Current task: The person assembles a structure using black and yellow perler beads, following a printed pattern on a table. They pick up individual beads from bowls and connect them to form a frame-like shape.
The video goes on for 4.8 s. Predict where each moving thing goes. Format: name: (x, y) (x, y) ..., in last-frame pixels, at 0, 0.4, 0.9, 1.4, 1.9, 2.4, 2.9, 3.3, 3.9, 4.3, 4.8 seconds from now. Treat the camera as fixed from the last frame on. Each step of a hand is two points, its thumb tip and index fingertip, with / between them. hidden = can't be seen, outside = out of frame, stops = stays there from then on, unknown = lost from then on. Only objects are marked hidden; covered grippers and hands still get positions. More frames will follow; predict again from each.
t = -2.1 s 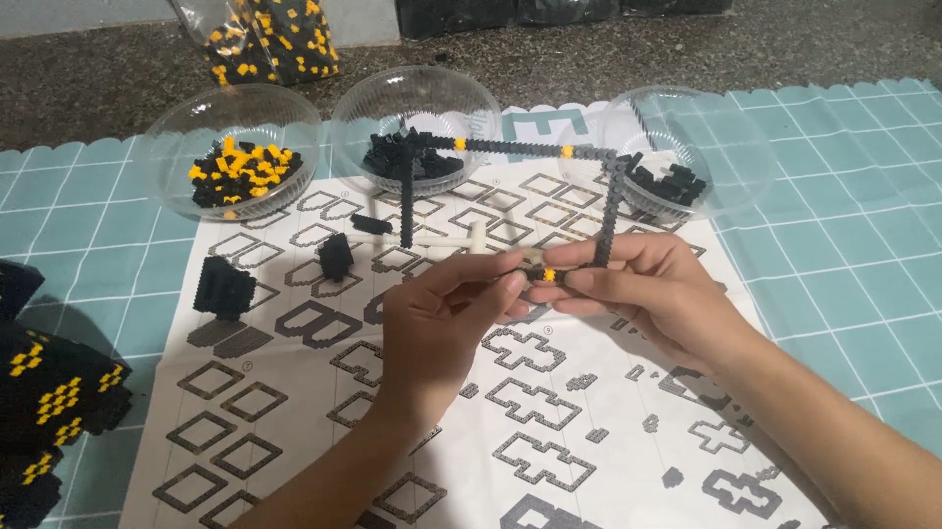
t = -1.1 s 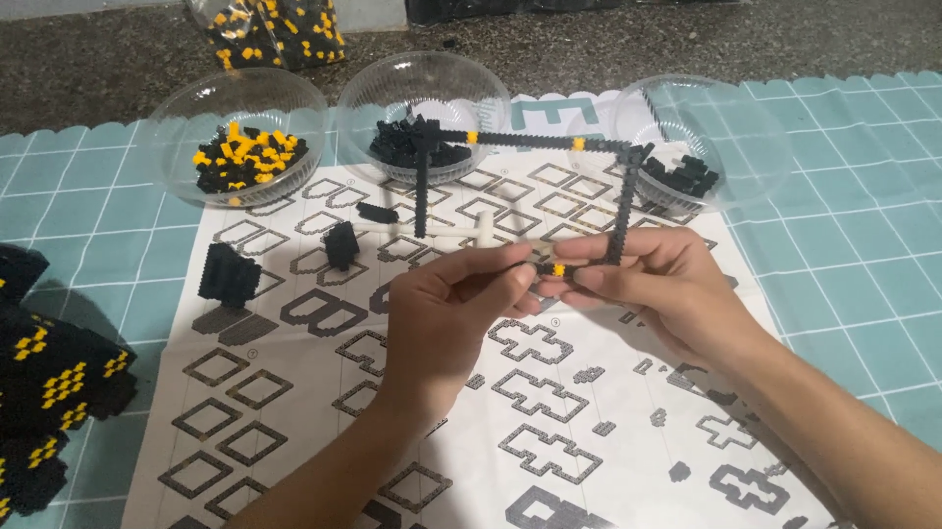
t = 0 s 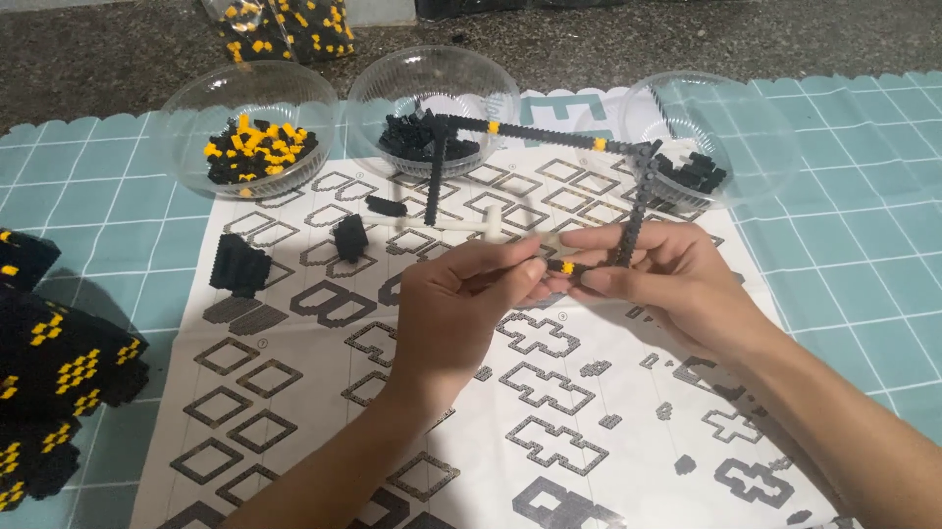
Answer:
black and yellow bead frame: (545, 137) (551, 152) (520, 319) (527, 233) (523, 232) (503, 214) (504, 211) (506, 211) (516, 213) (537, 252) (555, 137)
small white plastic hammer: (456, 225) (456, 225) (456, 225) (474, 264) (491, 301) (544, 279) (514, 275) (521, 280) (509, 289) (342, 251) (359, 281)
left hand: (535, 270)/(536, 242) (542, 277)/(549, 255) (536, 444)/(529, 439) (405, 235)/(400, 243) (445, 361)/(462, 310) (496, 343)/(518, 294) (468, 355)/(491, 287) (472, 319)/(510, 265) (472, 352)/(481, 300) (312, 302)/(319, 252) (555, 264)/(552, 229)
right hand: (590, 283)/(564, 242) (608, 292)/(571, 227) (586, 339)/(557, 324) (587, 238)/(584, 222) (593, 270)/(563, 240) (591, 259)/(560, 243) (587, 262)/(557, 247) (590, 276)/(557, 244) (590, 283)/(568, 253) (628, 267)/(613, 240) (636, 219)/(639, 191)

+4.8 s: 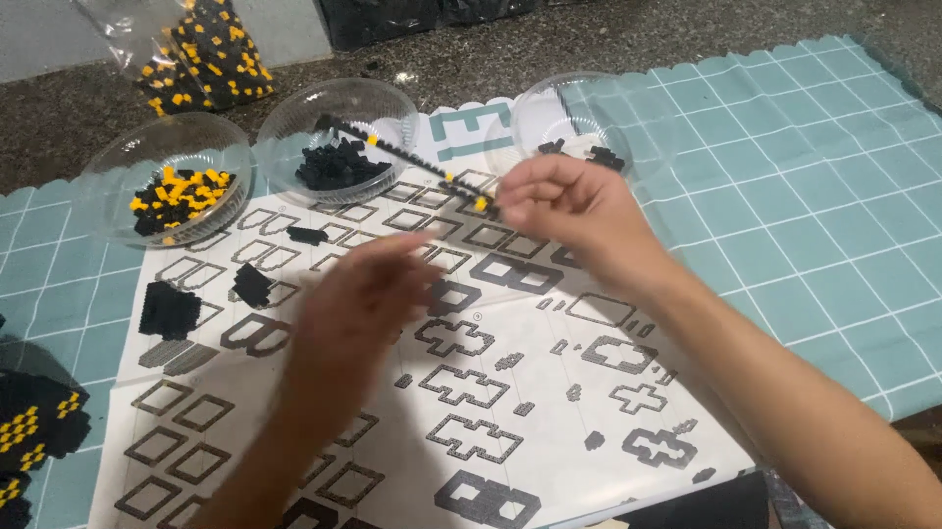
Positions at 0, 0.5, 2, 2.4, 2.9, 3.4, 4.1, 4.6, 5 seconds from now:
black and yellow bead frame: (412, 159) (474, 220) (501, 169) (105, 3) outside (78, 62) (65, 59) (49, 55) (212, 67)
small white plastic hammer: (278, 309) (303, 330) stops
left hand: (417, 274)/(430, 241) (439, 263)/(421, 255) (418, 272)/(416, 249) (126, 155)/(137, 142) outside (40, 185)/(63, 178) (29, 180)/(52, 174) (12, 184)/(39, 172) (139, 167)/(176, 157)
right hand: (502, 223)/(497, 197) (441, 309)/(446, 281) (522, 195)/(508, 183) (422, 246)/(409, 235) (189, 152)/(187, 148) (205, 177)/(216, 184) (208, 174)/(226, 184) (163, 163)/(163, 159) (336, 175)/(334, 176)

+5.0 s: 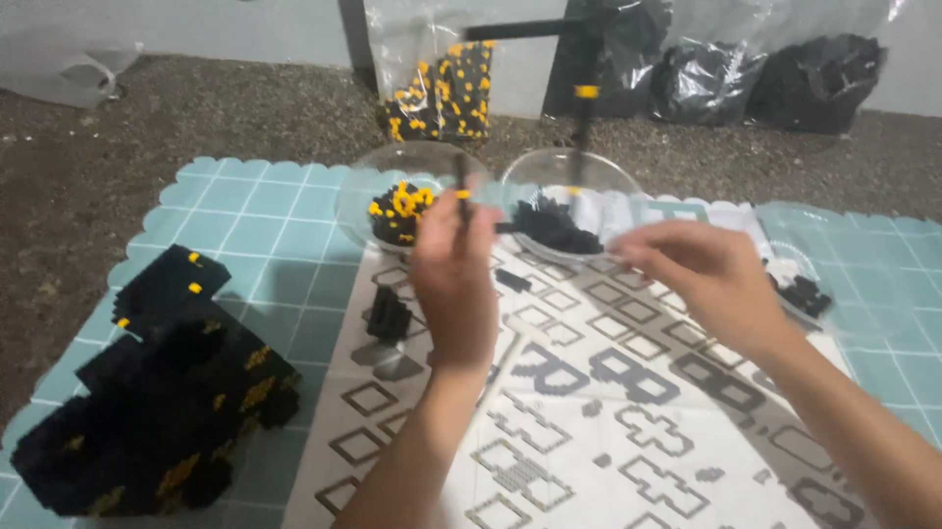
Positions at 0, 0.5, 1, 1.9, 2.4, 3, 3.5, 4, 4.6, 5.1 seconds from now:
black and yellow bead frame: (580, 141) (693, 452) (667, 457) (686, 476) (684, 463) (683, 459) (688, 458) stops
small black bead piece: hidden (662, 335) (675, 346) (683, 354) (669, 359) (673, 359) (678, 358) (681, 362) stops
left hand: (481, 205)/(492, 198) (657, 327)/(654, 350) (663, 351)/(659, 353) (673, 376)/(680, 359) (672, 368)/(668, 350) (681, 375)/(672, 347) (684, 374)/(678, 350) (689, 381)/(680, 356) (693, 377)/(687, 362) (690, 374)/(687, 361)
right hand: (626, 253)/(610, 249) (676, 350)/(665, 323) (704, 351)/(687, 332) (699, 363)/(683, 337) (691, 365)/(673, 343) (691, 366)/(669, 338) (693, 370)/(675, 339) (694, 378)/(674, 344) (702, 375)/(675, 341) (702, 379)/(674, 344)

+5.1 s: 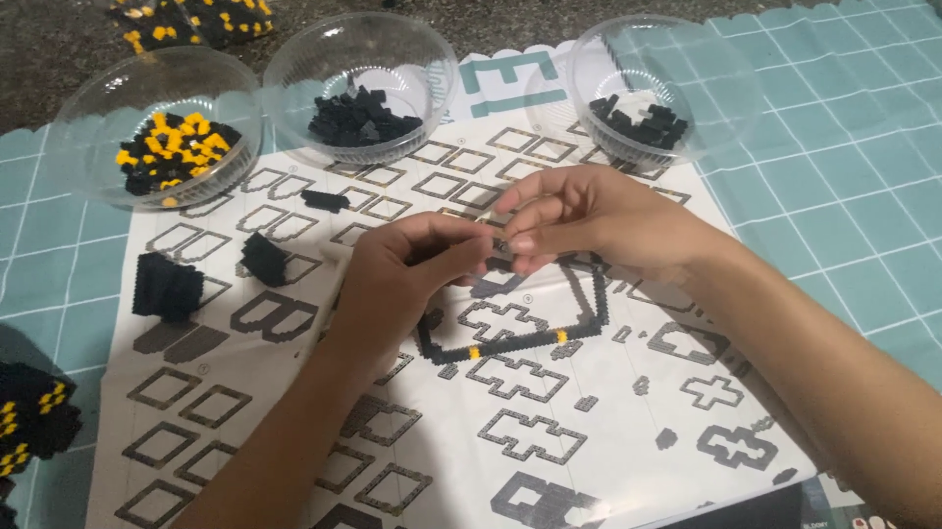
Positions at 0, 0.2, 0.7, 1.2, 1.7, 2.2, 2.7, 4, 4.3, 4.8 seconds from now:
black and yellow bead frame: (518, 344) (518, 345) (510, 353) (511, 353) (509, 353) (510, 355) (510, 357) (540, 264) (534, 202) (535, 185)
small white plastic hammer: (322, 309) (322, 309) (322, 309) (322, 309) (322, 309) (322, 309) (322, 309) hidden (340, 270) (412, 220)
left hand: (491, 249)/(495, 235) (484, 251)/(490, 237) (485, 251)/(490, 235) (487, 250)/(487, 234) (487, 252)/(492, 235) (487, 249)/(486, 231) (488, 252)/(485, 230) (383, 242)/(341, 220) (392, 297)/(342, 262) (405, 212)/(431, 220)
right hand: (514, 250)/(492, 219) (514, 250)/(492, 218) (518, 244)/(492, 217) (518, 244)/(488, 217) (518, 244)/(490, 221) (514, 250)/(481, 224) (517, 251)/(487, 224) (539, 261)/(497, 249) (491, 292)/(468, 282) (497, 282)/(486, 262)

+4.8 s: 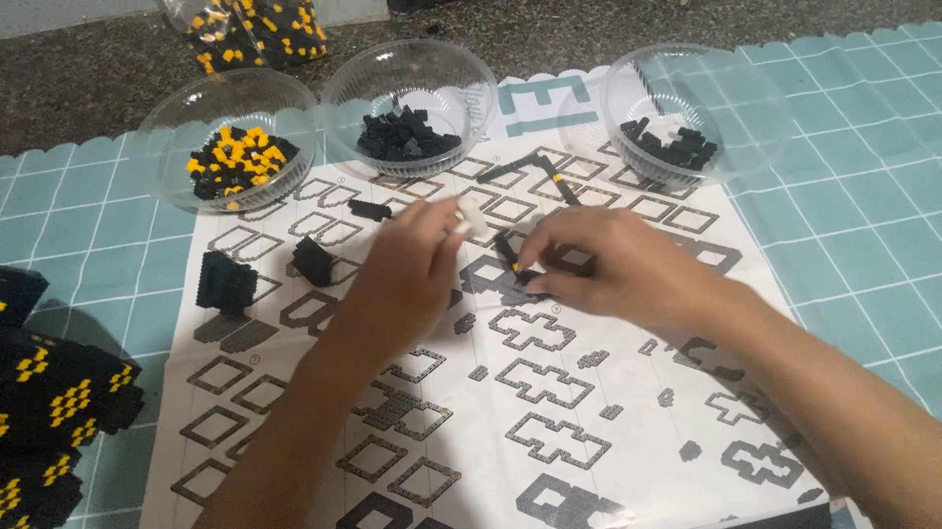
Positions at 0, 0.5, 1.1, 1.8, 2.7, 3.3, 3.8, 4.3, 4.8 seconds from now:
black and yellow bead frame: (571, 200) (565, 195) (566, 195) (571, 200) (569, 199) (571, 200) (571, 200) (568, 198) (564, 227)
small white plastic hammer: (459, 228) (477, 212) (498, 235) (509, 240) (510, 227) (511, 236) (513, 253) (526, 248) (440, 200)
left hand: (449, 222)/(470, 230) (466, 225)/(477, 203) (469, 262)/(491, 217) (477, 263)/(489, 230) (480, 253)/(494, 217) (489, 263)/(495, 242) (488, 281)/(498, 261) (505, 266)/(508, 249) (426, 207)/(423, 195)
right hand: (531, 289)/(522, 270) (535, 283)/(509, 269) (546, 266)/(524, 269) (578, 232)/(575, 209) (576, 230)/(576, 209) (584, 230)/(575, 196) (585, 231)/(577, 194) (585, 233)/(575, 198) (585, 248)/(568, 221)

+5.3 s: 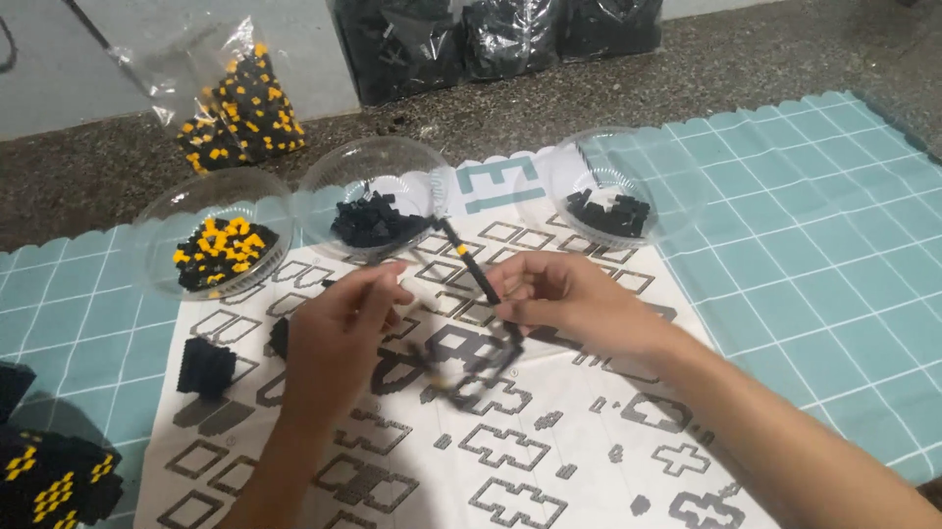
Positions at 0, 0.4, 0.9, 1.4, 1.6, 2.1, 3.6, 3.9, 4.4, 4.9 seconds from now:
black and yellow bead frame: (483, 284) (506, 254) (525, 263) (519, 292) (516, 295) (523, 261) (502, 245) (498, 248) (479, 275) (548, 295)
small black bead piece: hidden hidden hidden hidden hidden hidden (373, 269) (375, 270) (422, 298) (451, 319)
left hand: (390, 277)/(408, 286) (397, 290)/(399, 263) (589, 170)/(618, 180) (611, 200)/(633, 199) (595, 180)/(636, 192) (633, 159)/(644, 157) (373, 286)/(383, 247) (377, 282)/(384, 263) (422, 314)/(430, 294) (450, 330)/(462, 315)
right hand: (502, 319)/(486, 302) (512, 289)/(492, 264) (527, 266)/(509, 261) (537, 274)/(515, 284) (529, 274)/(506, 280) (524, 272)/(498, 264) (501, 282)/(474, 252) (499, 287)/(471, 256) (472, 326)/(497, 243) (468, 353)/(453, 321)

